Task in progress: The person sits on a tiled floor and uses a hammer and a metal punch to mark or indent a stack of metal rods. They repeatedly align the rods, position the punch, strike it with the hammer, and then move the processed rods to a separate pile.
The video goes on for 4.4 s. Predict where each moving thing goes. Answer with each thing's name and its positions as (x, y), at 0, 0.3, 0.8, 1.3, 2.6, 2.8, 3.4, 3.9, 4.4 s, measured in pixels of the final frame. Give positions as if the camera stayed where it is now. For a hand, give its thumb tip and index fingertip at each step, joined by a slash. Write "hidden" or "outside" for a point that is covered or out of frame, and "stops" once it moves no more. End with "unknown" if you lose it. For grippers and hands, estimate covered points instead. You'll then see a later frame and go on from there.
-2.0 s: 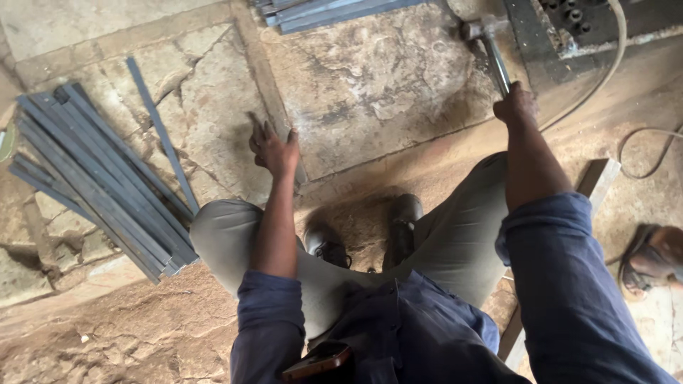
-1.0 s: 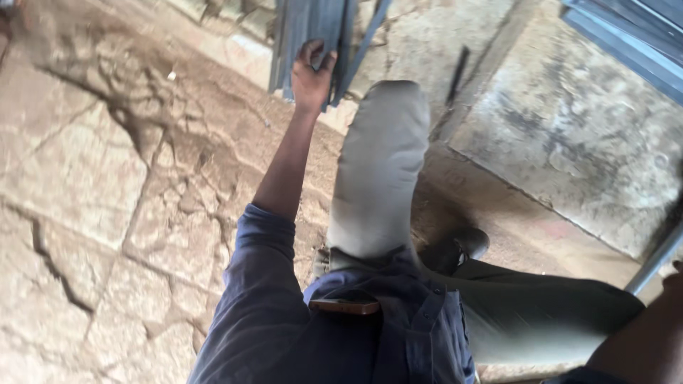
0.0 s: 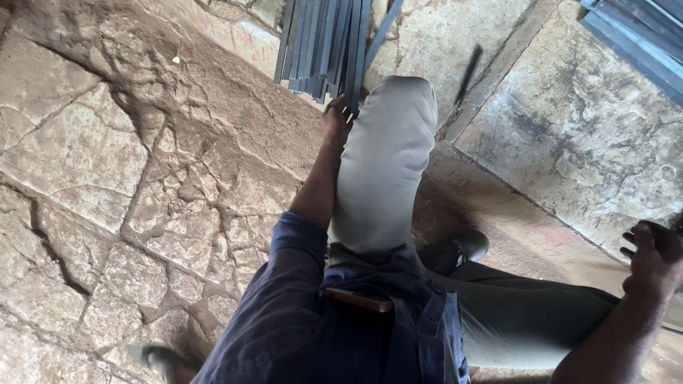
bunch of flat blue-grey metal rods: (353, 51) (353, 49) (357, 51) (362, 47) (391, 28) (402, 30) (440, 34) outside (616, 218)
left hand: (343, 96)/(344, 95) (340, 100)/(332, 97) (349, 110)/(345, 107) (355, 102)/(348, 104) (366, 117)/(352, 103) (372, 111)/(354, 100) (363, 130)/(351, 119) (488, 119)/(494, 91) (490, 164)/(517, 149)
right hand: (641, 229)/(644, 225) (636, 229)/(640, 226) (608, 226)/(615, 226) (588, 235)/(599, 231) (583, 234)/(593, 230) (586, 232)/(594, 227) (607, 226)/(611, 213) (673, 193)/(647, 154) (613, 219)/(571, 191)

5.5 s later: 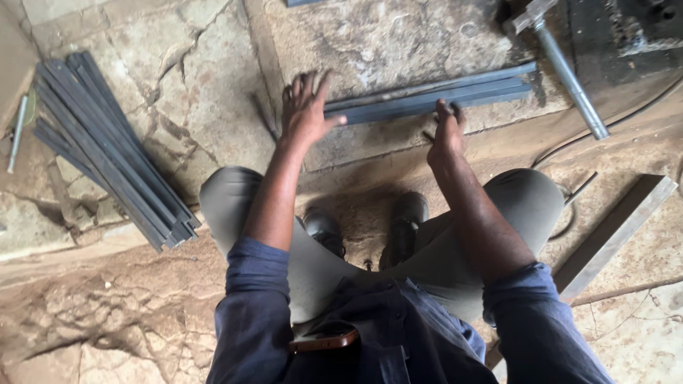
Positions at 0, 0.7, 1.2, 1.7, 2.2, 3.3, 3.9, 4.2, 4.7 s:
bunch of flat blue-grey metal rods: (425, 96) (421, 88) (417, 88) (417, 85) (420, 83) (430, 82) (422, 83) stops
left hand: (343, 121)/(329, 69) (374, 147)/(359, 101) (373, 149)/(354, 103) (370, 151)/(352, 113) (357, 132)/(349, 105) (321, 114)/(323, 109) (308, 124)/(312, 118) (321, 126)/(318, 110) (330, 127)/(327, 109)
right hand: (442, 100)/(449, 98) (400, 112)/(422, 77) (397, 112)/(419, 72) (396, 127)/(416, 78) (418, 124)/(422, 83) (418, 109)/(432, 92) (424, 112)/(434, 95) (432, 109)/(445, 91) (437, 109)/(446, 82)

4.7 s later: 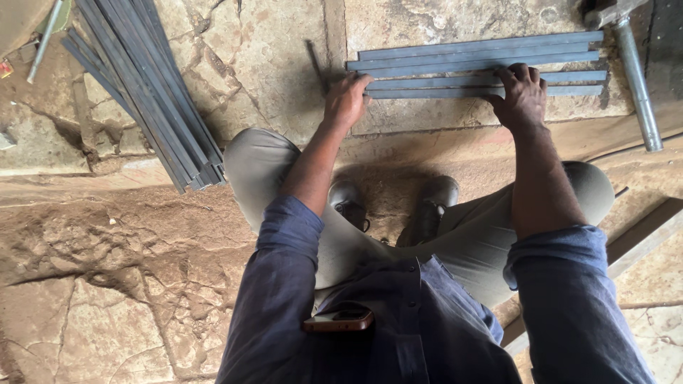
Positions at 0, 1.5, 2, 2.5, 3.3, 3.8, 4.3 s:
left hand: (369, 98)/(371, 79) (353, 94)/(360, 80) (352, 86)/(355, 73) (356, 87)/(358, 76) (355, 85)/(356, 76) (341, 76)/(351, 65) (348, 77)/(357, 65)
right hand: (481, 98)/(496, 71) (469, 98)/(476, 79) (483, 79)/(486, 57) (480, 77)/(485, 65) (477, 80)/(486, 66) (484, 76)/(489, 51) (502, 72)/(503, 59)

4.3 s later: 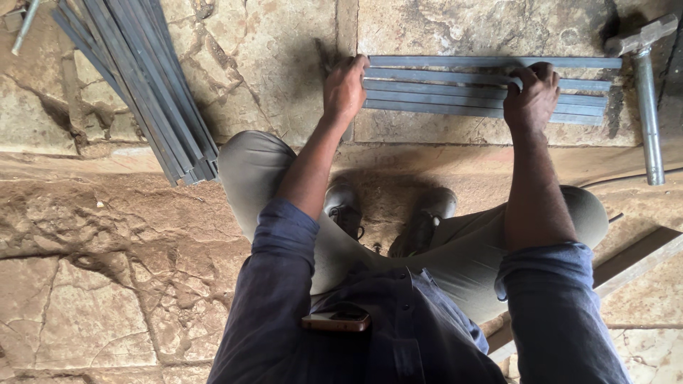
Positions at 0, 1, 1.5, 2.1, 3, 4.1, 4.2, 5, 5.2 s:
steel hammer: (646, 100) (646, 100) (646, 100) (646, 100) (646, 100) (613, 76) (614, 74) (637, 124) (643, 130)
metal punch: (322, 58) (322, 58) (322, 58) hidden hidden (356, 93) (354, 92) (363, 85) (362, 85)
bunch of flat blue-grey metal rods: (487, 87) (487, 93) (488, 93) (494, 91) (507, 92) (487, 93) stops
left hand: (353, 78)/(364, 66) (378, 113)/(369, 50) (375, 116)/(369, 58) (377, 111)/(373, 58) (357, 67)/(347, 42) (349, 109)/(347, 94) (350, 109)/(348, 94) (358, 98)/(354, 81) (359, 100)/(354, 82)
right hand: (510, 88)/(512, 75) (472, 111)/(501, 57) (465, 127)/(489, 67) (470, 118)/(492, 71) (482, 90)/(515, 57) (611, 105)/(610, 104) (608, 107)/(610, 107) (628, 122)/(645, 120) (638, 128)/(654, 125)

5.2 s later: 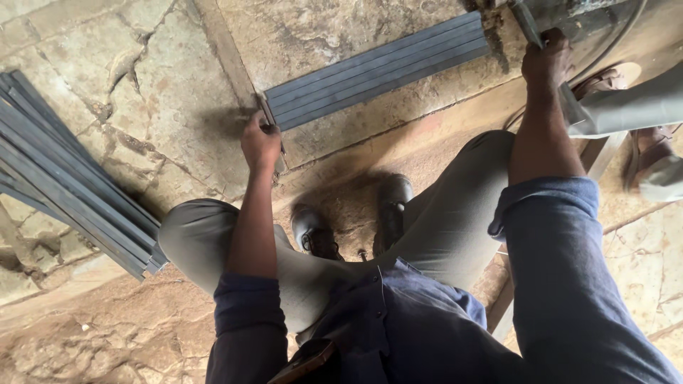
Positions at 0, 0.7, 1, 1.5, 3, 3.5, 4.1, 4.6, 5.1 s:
steel hammer: (536, 41) (530, 43) (539, 20) (407, 95) (397, 154) (377, 176) (378, 175) (376, 174) (385, 132)
metal punch: (267, 113) (264, 109) (266, 112) (234, 100) (240, 93) (239, 97) (240, 96) (241, 91) (263, 83)
left hand: (275, 125)/(264, 112) (274, 124)/(262, 108) (278, 119)/(271, 111) (239, 100)/(224, 99) (250, 91)/(234, 89) (252, 97)/(233, 92) (252, 96)/(232, 89) (253, 92)/(237, 84) (268, 88)/(258, 71)
right hand: (530, 41)/(541, 33) (527, 46)/(535, 39) (538, 23)/(539, 19) (394, 112)/(398, 119) (390, 154)/(388, 155) (366, 173)/(368, 179) (367, 172)/(369, 178) (377, 163)/(367, 178) (391, 140)/(380, 146)

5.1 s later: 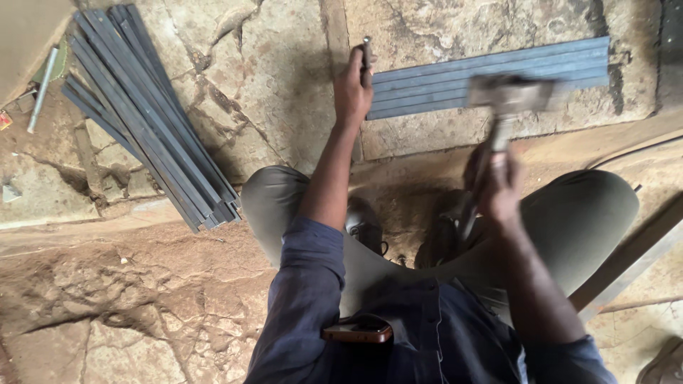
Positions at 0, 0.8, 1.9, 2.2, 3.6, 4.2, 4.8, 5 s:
steel hammer: (495, 141) (448, 158) (447, 166) (447, 166) (436, 82) (453, 163) (449, 161) (447, 162)
metal punch: (366, 61) (335, 62) (342, 74) (343, 73) (378, 66) (336, 70) (344, 72) (345, 72)
left hand: (368, 67)/(366, 48) (348, 64)/(338, 54) (354, 79)/(344, 67) (353, 78)/(343, 65) (379, 74)/(381, 66) (348, 72)/(337, 61) (355, 76)/(345, 63) (356, 76)/(347, 63)
right hand: (501, 150)/(481, 153) (436, 162)/(438, 175) (446, 161)/(437, 176) (446, 162)/(437, 176) (445, 93)/(439, 101) (448, 160)/(443, 175) (448, 156)/(439, 170) (446, 156)/(437, 169)

